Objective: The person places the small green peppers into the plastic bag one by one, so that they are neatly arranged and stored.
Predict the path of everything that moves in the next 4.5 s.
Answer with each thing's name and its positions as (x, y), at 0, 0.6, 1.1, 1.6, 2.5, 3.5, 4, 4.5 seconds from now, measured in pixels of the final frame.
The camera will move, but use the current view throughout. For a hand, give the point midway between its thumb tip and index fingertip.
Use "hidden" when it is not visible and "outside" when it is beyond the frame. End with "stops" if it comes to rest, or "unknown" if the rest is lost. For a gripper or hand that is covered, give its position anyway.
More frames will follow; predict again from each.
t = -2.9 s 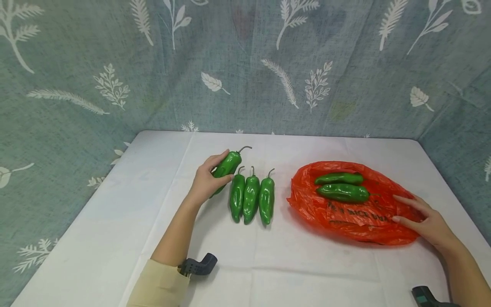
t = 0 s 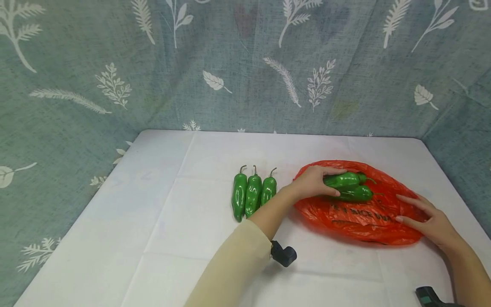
green pepper: (339, 180) (354, 200) (355, 207) stops
left hand: (334, 182) (348, 201) (347, 205) (346, 201) (328, 188) (288, 181) (261, 181) (241, 177)

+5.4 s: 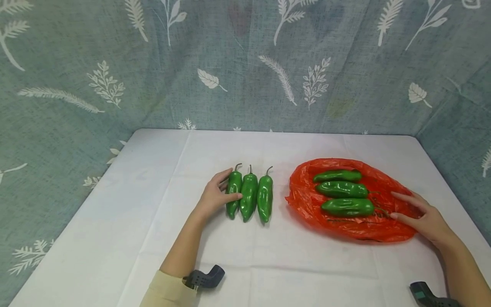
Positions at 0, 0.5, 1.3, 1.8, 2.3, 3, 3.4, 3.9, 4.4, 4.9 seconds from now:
green pepper: (233, 193) (233, 192) (229, 179) (233, 178) (243, 181) (255, 179) (270, 174) (283, 171) (307, 168) (329, 166)
left hand: (229, 181) (226, 181) (222, 178) (226, 177) (234, 178) (245, 176) (260, 173) (274, 170) (296, 169) (320, 166)

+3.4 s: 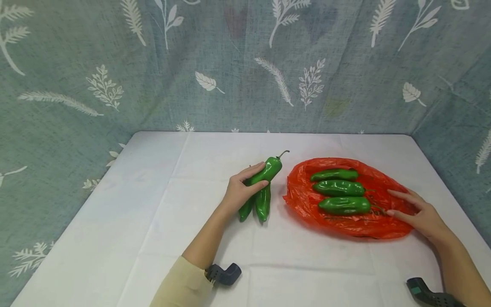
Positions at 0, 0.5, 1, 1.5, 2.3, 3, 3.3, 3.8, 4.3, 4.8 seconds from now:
green pepper: (265, 172) (279, 170) (302, 167) (325, 165) (342, 175) (343, 177) (340, 177) stops
left hand: (258, 172) (271, 169) (293, 168) (316, 165) (333, 175) (333, 174) (331, 173) (325, 173) (318, 173) (309, 175)

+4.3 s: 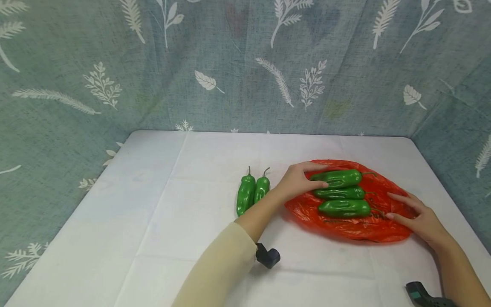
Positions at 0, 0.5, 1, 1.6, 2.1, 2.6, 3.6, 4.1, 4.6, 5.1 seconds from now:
green pepper: (245, 196) (245, 196) (245, 196) (245, 196) (245, 196) (245, 196) (244, 194) (245, 186) (243, 184) (243, 174)
left hand: (318, 175) (310, 177) (296, 182) (274, 186) (251, 186) (240, 184) (239, 187) (237, 184) (237, 184) (234, 173)

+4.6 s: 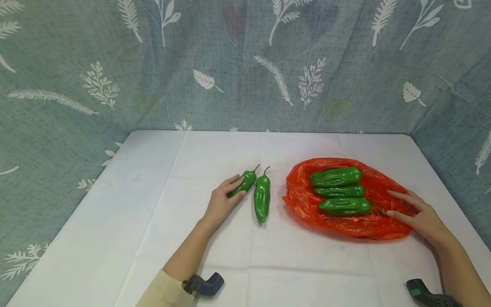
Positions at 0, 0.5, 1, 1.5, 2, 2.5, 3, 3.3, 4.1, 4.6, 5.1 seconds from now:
green pepper: (242, 184) (240, 173) (244, 166) (255, 162) (270, 161) (293, 160) (320, 166) (331, 172) (345, 192) stops
left hand: (236, 184) (234, 173) (237, 166) (248, 162) (262, 160) (286, 161) (313, 168) (325, 174) (337, 193) (333, 192) (332, 187)

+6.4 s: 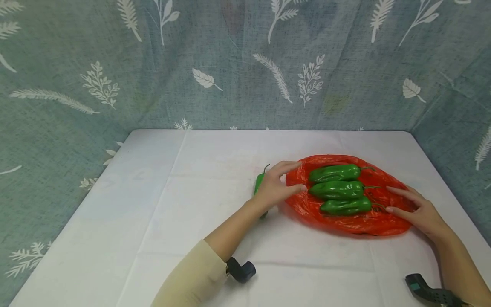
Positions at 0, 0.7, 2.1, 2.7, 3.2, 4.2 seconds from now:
green pepper: (260, 188) (260, 188) (260, 187) (262, 185) (263, 180) (276, 171)
left hand: (295, 174) (265, 176) (253, 186) (254, 183) (254, 178) (267, 166)

